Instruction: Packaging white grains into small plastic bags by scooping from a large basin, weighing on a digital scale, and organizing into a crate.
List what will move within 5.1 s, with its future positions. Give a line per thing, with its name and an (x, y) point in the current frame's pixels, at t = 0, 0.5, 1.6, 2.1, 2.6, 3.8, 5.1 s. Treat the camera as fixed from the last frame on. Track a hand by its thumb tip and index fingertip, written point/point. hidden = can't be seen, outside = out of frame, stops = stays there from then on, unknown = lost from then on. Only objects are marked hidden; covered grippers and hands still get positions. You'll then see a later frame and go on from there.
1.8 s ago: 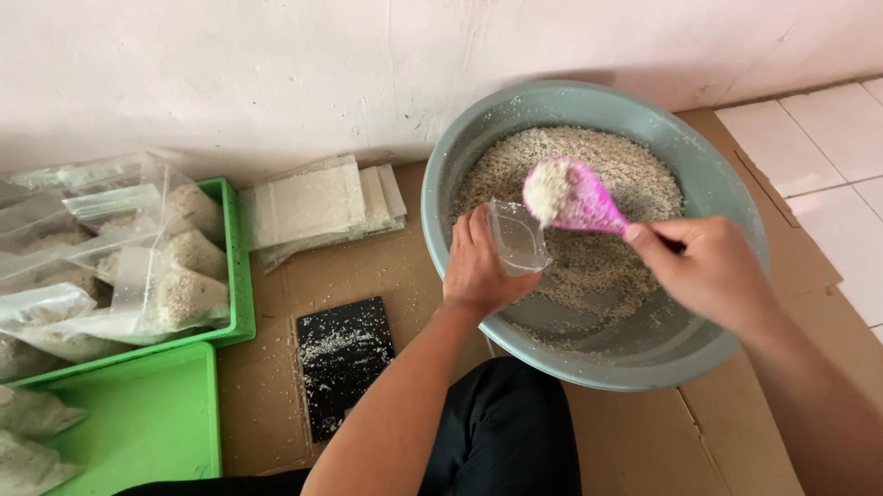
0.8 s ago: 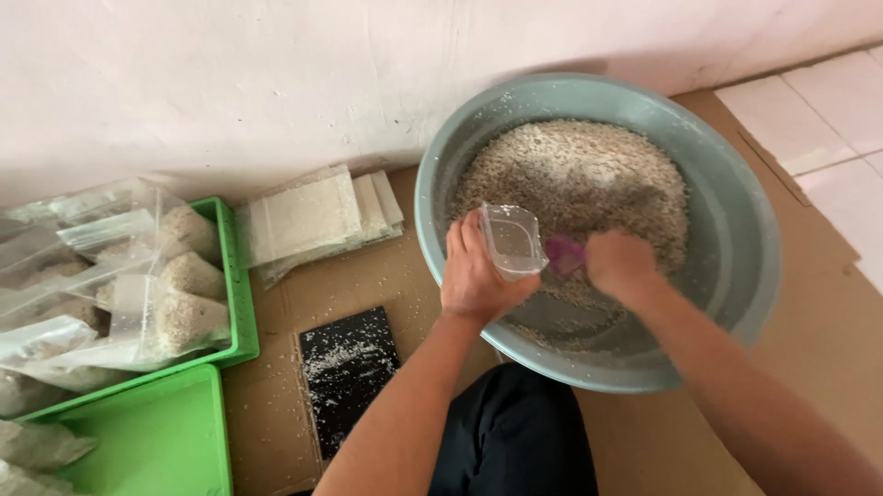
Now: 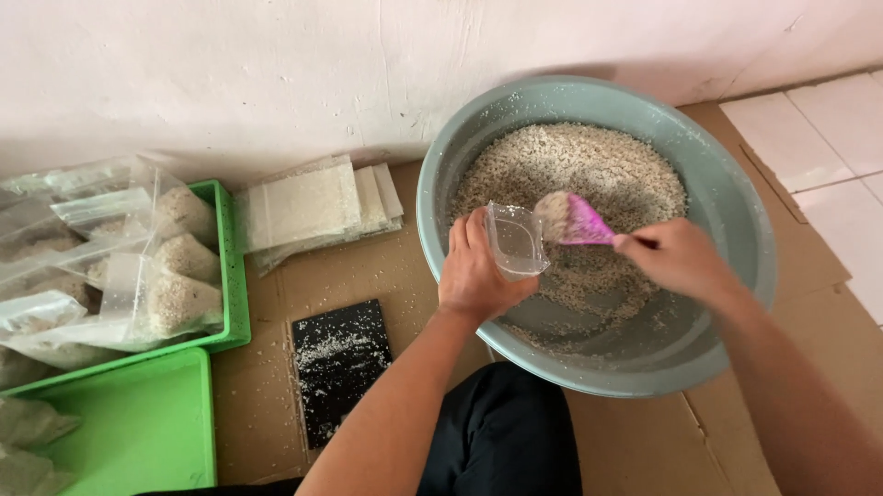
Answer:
pink plastic scoop: (581, 223) (563, 231) (567, 262) (545, 240) (578, 209) (541, 252) (570, 218)
right hand: (619, 245)/(628, 266) (608, 250)/(626, 292) (590, 262)/(607, 280) (559, 250)/(566, 270) (627, 232)/(636, 266) (549, 255)/(565, 274) (626, 238)/(643, 277)

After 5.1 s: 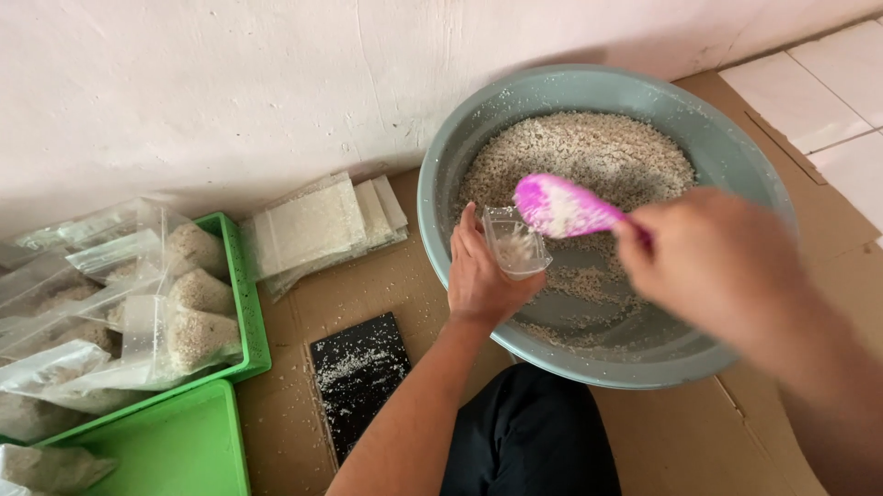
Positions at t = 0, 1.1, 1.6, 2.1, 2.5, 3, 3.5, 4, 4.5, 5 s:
pink plastic scoop: (573, 211) (551, 230) (581, 211) (558, 238) (622, 223) (601, 246) (598, 256) (601, 256) (607, 252) (608, 253)
small clear zip bag: (515, 242) (513, 243) (515, 242) (520, 244) (505, 237) (371, 216) (320, 361) (342, 377) (340, 355) (350, 366)
left hand: (542, 270)/(469, 206) (533, 271)/(472, 205) (542, 275)/(468, 202) (549, 278)/(472, 203) (537, 266)/(455, 203) (439, 246)/(288, 201) (355, 373)/(257, 369) (368, 413)/(285, 350) (332, 384)/(327, 384) (343, 399)/(332, 415)
right hand: (632, 225)/(655, 263) (569, 233)/(596, 255) (631, 238)/(631, 249) (603, 256)/(630, 286) (662, 268)/(660, 269) (641, 283)/(645, 292) (641, 286)/(654, 316) (642, 285)/(649, 307) (647, 276)/(656, 299) (648, 275)/(663, 308)

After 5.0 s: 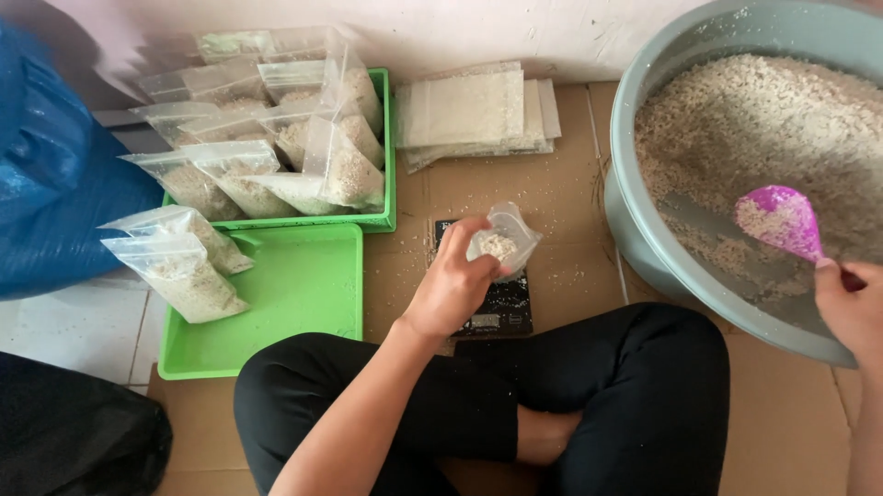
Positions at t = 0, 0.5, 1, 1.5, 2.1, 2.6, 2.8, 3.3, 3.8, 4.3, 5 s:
pink plastic scoop: (784, 225) (784, 223) (765, 238) (695, 211) (751, 194) (659, 208) (577, 223) (534, 235) (539, 247) (686, 173) (702, 197)
small clear zip bag: (502, 244) (501, 256) (499, 257) (499, 257) (499, 257) (491, 257) (492, 259) (490, 256) (492, 257) (499, 254) (499, 254)
left hand: (503, 266)/(487, 277) (502, 289)/(495, 260) (407, 208)/(386, 196) (422, 263)/(391, 233) (434, 251)/(430, 216) (461, 259)/(439, 188) (465, 256)/(438, 187) (468, 252)/(443, 187) (468, 256)/(469, 208) (433, 256)/(443, 220) (420, 225)/(404, 209)
right hand: (826, 260)/(828, 298) (826, 259)/(825, 292) (809, 269)/(812, 291) (717, 222)/(737, 242) (798, 219)/(790, 242) (723, 249)/(715, 264) (632, 258)/(627, 262) (581, 253)/(593, 258) (598, 267)/(603, 271) (728, 240)/(723, 233) (728, 212)/(733, 228)

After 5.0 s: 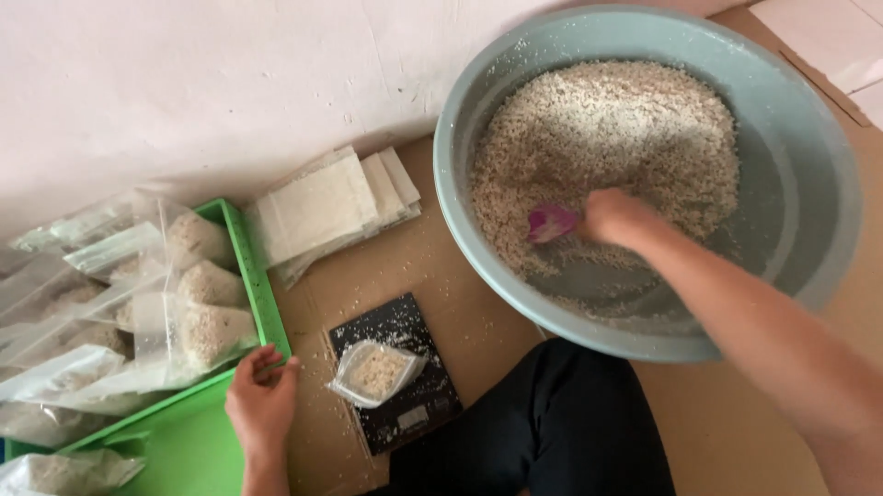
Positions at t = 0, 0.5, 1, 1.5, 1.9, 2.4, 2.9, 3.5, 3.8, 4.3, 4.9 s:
pink plastic scoop: (555, 223) (552, 200) (523, 235) (410, 332) (392, 360) (387, 391) (483, 272) (575, 223) (538, 213) (538, 222) (587, 175)
left hand: (293, 362)/(273, 349) (286, 359)/(276, 343) (331, 392)/(319, 350) (337, 389)/(327, 354) (335, 389)/(310, 342) (346, 400)/(319, 341) (319, 418)/(307, 368) (356, 438)/(332, 403) (354, 438)/(331, 407) (343, 440)/(325, 393) (337, 415)/(327, 375)
right hand: (582, 231)/(592, 244) (586, 210)/(584, 222) (592, 269)/(575, 274) (463, 361)/(463, 342) (453, 389)/(443, 372) (447, 419)/(444, 402) (545, 336)/(537, 331) (618, 231)/(632, 245) (563, 216)/(579, 235) (572, 223)/(588, 242) (644, 195)/(641, 198)

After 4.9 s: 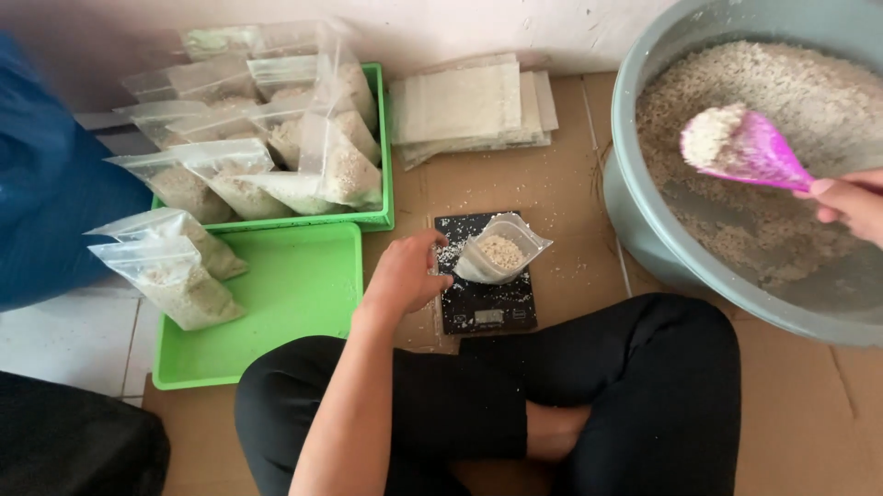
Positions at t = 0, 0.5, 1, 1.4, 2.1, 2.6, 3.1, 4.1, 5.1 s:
pink plastic scoop: (753, 153) (581, 213) (535, 240) (567, 231) (747, 155) (699, 169) (714, 158) (569, 214) (585, 222)
left hand: (447, 281)/(447, 246) (470, 252)/(470, 239) (471, 251)/(469, 242) (480, 267)/(470, 238) (445, 321)/(434, 296) (440, 309)/(422, 286) (437, 285)/(422, 255) (472, 251)/(470, 217) (471, 255)/(465, 211)
right hand: (811, 186)/(799, 192) (635, 248)/(630, 247) (591, 264)/(589, 251) (625, 258)/(621, 252) (792, 190)/(782, 198) (715, 185)/(728, 208) (747, 176)/(738, 192) (619, 251)/(614, 244) (647, 264)/(643, 247)

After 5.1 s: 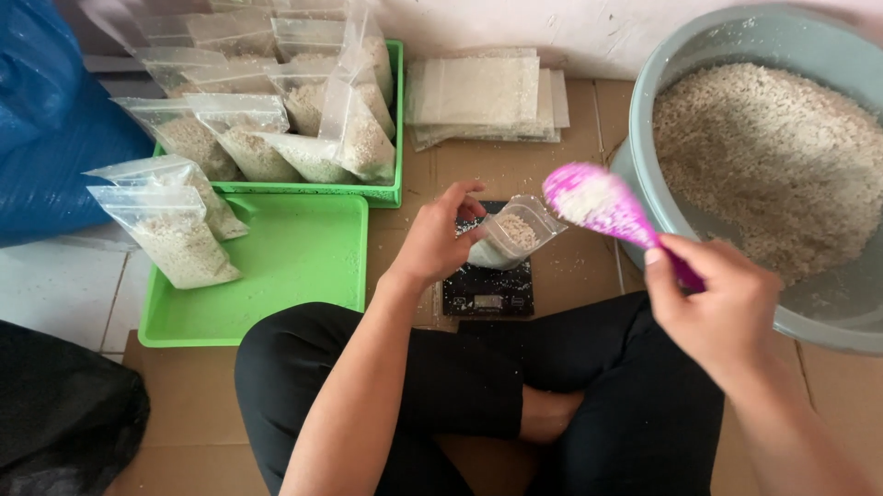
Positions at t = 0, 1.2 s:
pink plastic scoop: (604, 207) (718, 190)
small clear zip bag: (512, 233) (471, 253)
left hand: (483, 235)/(482, 191) (431, 293)/(414, 268)
right hand: (660, 251)/(658, 235) (749, 208)/(757, 218)

